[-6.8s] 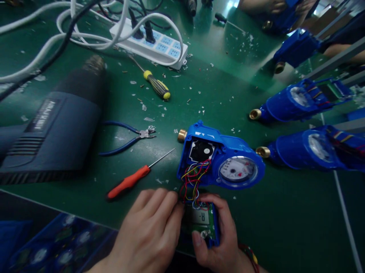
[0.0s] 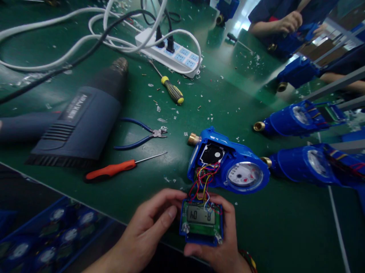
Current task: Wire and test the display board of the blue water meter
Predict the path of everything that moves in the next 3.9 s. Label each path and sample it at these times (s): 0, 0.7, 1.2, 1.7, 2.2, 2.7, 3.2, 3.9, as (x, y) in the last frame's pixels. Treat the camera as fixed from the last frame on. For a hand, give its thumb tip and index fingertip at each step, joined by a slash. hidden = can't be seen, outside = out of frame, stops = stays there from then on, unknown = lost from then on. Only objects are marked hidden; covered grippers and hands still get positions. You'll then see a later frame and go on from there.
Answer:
LCD display board in blue casing: (201, 221) (198, 218) (197, 216) (197, 217) (199, 219) (201, 221) (197, 209) (224, 148)
left hand: (176, 208)/(183, 199) (176, 211)/(182, 199) (176, 211)/(181, 198) (177, 214)/(182, 199) (180, 212)/(183, 198) (180, 202)/(185, 202) (189, 242)/(187, 187) (222, 160)/(216, 130)
right hand: (188, 263)/(212, 203) (186, 260)/(207, 196) (186, 256)/(205, 193) (185, 261)/(207, 197) (187, 260)/(213, 199) (193, 272)/(212, 198) (204, 247)/(208, 189) (219, 158)/(237, 136)

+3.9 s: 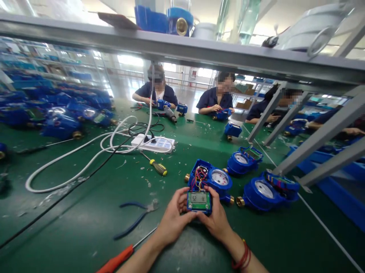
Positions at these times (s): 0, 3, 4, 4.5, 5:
LCD display board in blue casing: (199, 202) (189, 214) (187, 219) (187, 219) (190, 219)
left hand: (198, 213)/(190, 190) (178, 188)/(184, 202) (180, 200)/(175, 208) (170, 185)/(169, 195) (179, 206)/(178, 206)
right hand: (197, 212)/(205, 188) (184, 230)/(196, 202) (185, 239)/(195, 204) (185, 241)/(195, 205) (195, 237)/(196, 204)

